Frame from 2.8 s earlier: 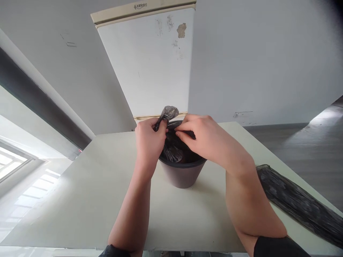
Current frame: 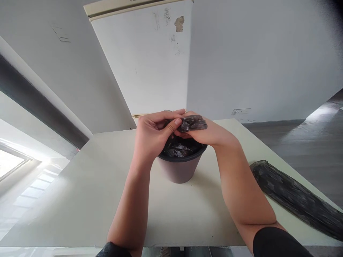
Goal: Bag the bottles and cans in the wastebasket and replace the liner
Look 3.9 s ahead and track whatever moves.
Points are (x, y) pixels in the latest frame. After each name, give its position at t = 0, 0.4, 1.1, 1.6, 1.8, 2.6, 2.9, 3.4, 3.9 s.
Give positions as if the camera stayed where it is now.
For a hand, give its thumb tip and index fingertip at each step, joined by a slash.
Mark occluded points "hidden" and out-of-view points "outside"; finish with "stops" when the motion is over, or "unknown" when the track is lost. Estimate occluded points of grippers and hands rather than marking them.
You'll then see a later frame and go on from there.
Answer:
black trash bag filled with bottles and cans: (181, 146) (179, 144) (171, 144) (172, 147) (174, 146) (175, 143) (174, 142) (176, 141) (177, 140)
left hand: (186, 119)/(186, 119) (163, 114)/(167, 110) (156, 120)/(165, 122) (161, 135)/(164, 141) (164, 131)/(173, 134) (165, 120)/(163, 117) (164, 117)/(163, 114) (148, 119)/(153, 115) (142, 127)/(148, 121)
right hand: (171, 129)/(173, 133) (172, 124)/(175, 118) (175, 134)/(168, 128) (177, 126)/(174, 133) (178, 125)/(175, 133) (184, 127)/(181, 132) (183, 127)/(184, 132) (186, 129)/(193, 134) (196, 126)/(205, 133)

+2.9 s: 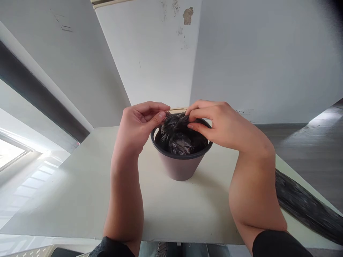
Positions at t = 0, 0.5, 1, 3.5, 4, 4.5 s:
black trash bag filled with bottles and cans: (180, 139) (181, 138) (181, 138) hidden hidden outside
empty black plastic liner: (308, 206) (308, 206) (308, 206) (308, 206) (304, 232) outside
left hand: (171, 112)/(170, 109) (153, 114)/(158, 110) (146, 122)/(152, 116) (293, 243)/(297, 218) (274, 226)/(270, 213) outside
right hand: (190, 123)/(190, 130) (193, 126)/(200, 132) (202, 123)/(212, 131) unknown

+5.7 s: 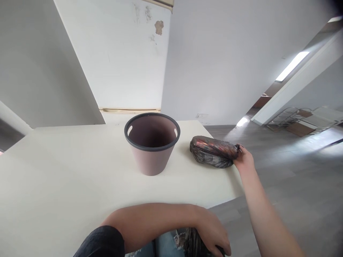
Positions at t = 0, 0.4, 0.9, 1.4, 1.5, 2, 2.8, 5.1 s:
black trash bag filled with bottles and cans: hidden (214, 153) (211, 153) (210, 160) (210, 160) (209, 162) hidden (223, 150)
empty black plastic liner: (196, 243) (197, 243) (197, 243) (197, 244) (197, 244) (197, 244) (213, 175) (155, 120)
left hand: outside/(216, 251) outside/(219, 251) outside/(217, 251) outside/(218, 251) outside/(218, 251) outside/(219, 251) (207, 147)/(205, 153) (152, 109)/(155, 107)

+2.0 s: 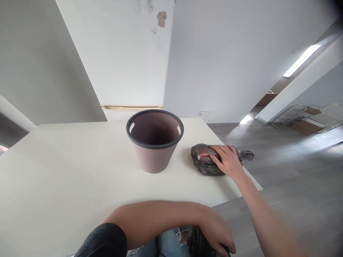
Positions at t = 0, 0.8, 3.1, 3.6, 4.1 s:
black trash bag filled with bottles and cans: (213, 160) hidden (231, 148) stops
empty black plastic liner: (199, 242) (220, 174) (160, 114) (148, 122) (156, 123)
left hand: outside/(221, 249) (214, 144)/(212, 151) (156, 103)/(159, 100) (115, 99)/(115, 98) (113, 111)/(102, 100)
right hand: (211, 154)/(210, 148) (238, 162)/(219, 135) unknown

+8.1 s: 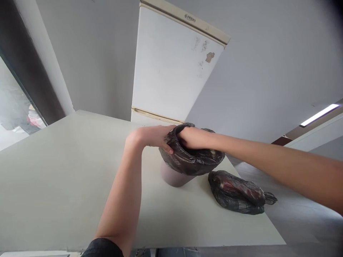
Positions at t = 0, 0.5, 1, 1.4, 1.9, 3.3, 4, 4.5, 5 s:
black trash bag filled with bottles and cans: (237, 192) (237, 192) (237, 192) (237, 192) (237, 192) (237, 192) (234, 188) (194, 175) (158, 167)
empty black plastic liner: (192, 153) (191, 149) (192, 150) (192, 150) (228, 135) (235, 141) stops
mauve wastebasket with dark rim: (178, 174) (178, 174) (178, 174) (182, 175) (214, 149) (221, 156) stops
left hand: (174, 153)/(182, 130) (174, 151)/(185, 129) (172, 152)/(172, 124) (172, 148)/(169, 118) (178, 158)/(174, 133) (179, 160)/(177, 138) (180, 161)/(179, 139) (185, 159)/(182, 139) (180, 155)/(177, 139)
right hand: (181, 144)/(180, 143) (196, 129)/(197, 133) (216, 120)/(213, 124) (207, 139)/(208, 144) (242, 138)/(244, 138) unknown

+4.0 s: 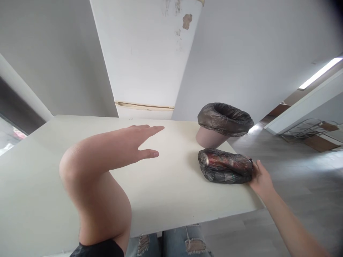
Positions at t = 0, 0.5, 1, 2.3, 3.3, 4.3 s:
black trash bag filled with bottles and cans: (225, 166) (183, 162) (147, 160) (157, 150) (161, 143) (155, 142)
left hand: (157, 153)/(158, 129) (161, 150)/(162, 129) (160, 146)/(159, 129) (149, 143)/(158, 141) (161, 145)/(164, 145) (138, 135)/(136, 143)
right hand: (255, 158)/(245, 158) (205, 152)/(201, 148) (165, 142)/(163, 140) (170, 149)/(170, 150) (175, 142)/(172, 142) (170, 144)/(170, 142)

